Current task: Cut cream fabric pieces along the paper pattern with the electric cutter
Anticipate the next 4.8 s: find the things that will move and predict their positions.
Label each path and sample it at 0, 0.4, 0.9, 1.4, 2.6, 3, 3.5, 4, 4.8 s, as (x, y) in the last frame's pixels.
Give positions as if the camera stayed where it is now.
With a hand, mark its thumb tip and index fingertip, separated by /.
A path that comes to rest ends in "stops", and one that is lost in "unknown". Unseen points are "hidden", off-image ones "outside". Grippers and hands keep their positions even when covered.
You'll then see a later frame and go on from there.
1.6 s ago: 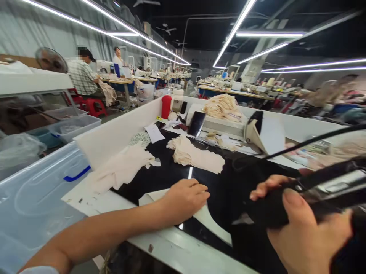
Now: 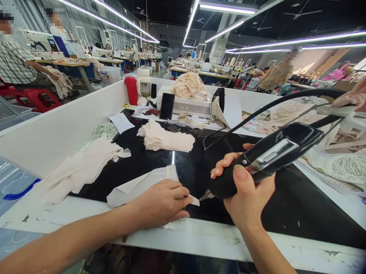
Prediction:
black electric cutter: (266, 157) (269, 155) (269, 156) (264, 157) (267, 162) (267, 162) (266, 161) (244, 151) (254, 155)
left hand: (189, 216)/(190, 201) (190, 217)/(191, 202) (190, 216)/(191, 202) (189, 211)/(191, 200) (184, 191)/(185, 194) (185, 194)/(182, 198) stops
right hand: (231, 160)/(245, 149) (235, 158)/(247, 146) (235, 158)/(250, 147) (230, 159)/(244, 149) (230, 163)/(245, 152) (230, 163)/(245, 151) (231, 162)/(247, 152) (215, 151)/(230, 143) (223, 154)/(239, 148)

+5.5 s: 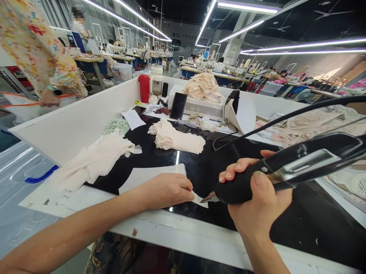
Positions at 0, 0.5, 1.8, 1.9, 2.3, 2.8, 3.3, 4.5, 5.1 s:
black electric cutter: (286, 167) (285, 169) (258, 151) (255, 150) (243, 145) (230, 143) (241, 142) (238, 146) (239, 147)
curved cream fabric piece: (159, 177) (158, 176) (164, 200) (163, 199) (161, 200) stops
left hand: (192, 198)/(188, 200) (192, 199)/(191, 200) (187, 196)/(194, 178) (185, 196)/(192, 179) (182, 197)/(185, 181) (179, 194)/(183, 181) (180, 196)/(182, 183) (178, 195)/(181, 182) (181, 195)/(181, 182)
right hand: (243, 165)/(259, 156) (244, 168)/(261, 159) (237, 147)/(245, 150) (234, 146)/(241, 149) (221, 143)/(229, 145) (205, 144)/(214, 145) (219, 141)/(227, 143) (213, 147)/(223, 148) (215, 147)/(222, 149)

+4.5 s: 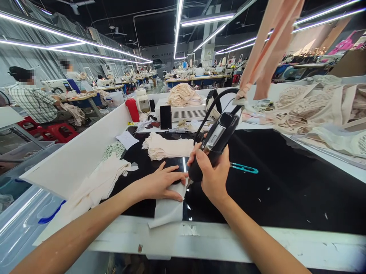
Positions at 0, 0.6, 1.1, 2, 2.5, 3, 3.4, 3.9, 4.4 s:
black electric cutter: (214, 142) (215, 143) (214, 143) (211, 142) (212, 144) (212, 146) (212, 146) (224, 145) (223, 149)
curved cream fabric piece: (168, 213) (167, 213) (166, 213) (166, 212) (167, 212) (167, 213) (166, 212) (171, 216) (170, 205)
left hand: (183, 204)/(184, 190) (185, 203)/(184, 189) (182, 201)/(181, 189) (184, 201)/(183, 193) (182, 202)/(186, 191) (179, 201)/(187, 190) (179, 200)/(183, 188) (173, 199)/(176, 202) (163, 189)/(177, 193)
right hand: (193, 149)/(204, 147) (194, 149)/(204, 149) (192, 151)/(202, 149) (190, 148)/(200, 148) (190, 151)/(199, 148) (190, 153)/(199, 151) (190, 152)/(201, 150) (201, 149)/(213, 145) (200, 156)/(213, 144)

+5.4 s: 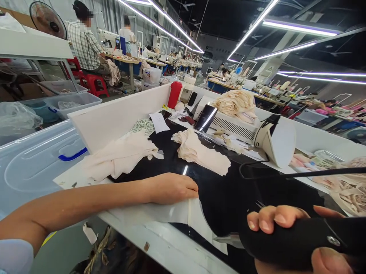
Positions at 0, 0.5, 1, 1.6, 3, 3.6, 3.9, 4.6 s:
black electric cutter: (326, 245) (324, 207) (279, 167) (283, 170) (295, 182) (308, 193) (303, 191) outside
curved cream fabric piece: (180, 212) (178, 212) (176, 211) (175, 211) (178, 214) (178, 214) (177, 213) (175, 197)
left hand: (188, 193)/(195, 201) (187, 193)/(194, 201) (185, 193)/(191, 200) (182, 193)/(190, 201) (188, 203)/(193, 210) (186, 204)/(192, 211) (185, 202)/(190, 211) (194, 223)/(195, 221)
right hand: (308, 238)/(314, 213) (296, 195)/(308, 184) (249, 160)/(262, 160) (252, 162)/(264, 162) (256, 175)/(270, 173) (262, 181)/(279, 177) (261, 182)/(276, 180) (299, 221)/(320, 214)

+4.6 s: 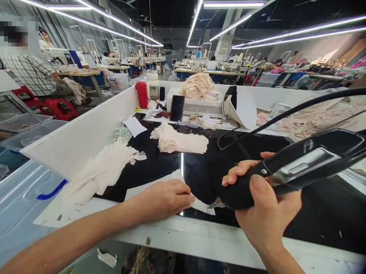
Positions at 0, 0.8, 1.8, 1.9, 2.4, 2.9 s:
black electric cutter: (289, 167) (265, 153) (247, 147) (245, 146) (264, 150) (306, 145)
curved cream fabric piece: (169, 190) (168, 191) (172, 194) (172, 192) (176, 190) (171, 192)
left hand: (190, 206)/(192, 204) (191, 210)/(193, 206) (193, 212)/(196, 206) (193, 211)/(196, 205) (187, 191)/(192, 188) (177, 183)/(180, 186)
right hand: (246, 169)/(264, 157) (232, 156)/(247, 147) (218, 151)/(235, 142) (216, 150)/(232, 143) (237, 151)/(251, 143) (274, 188)/(292, 185)

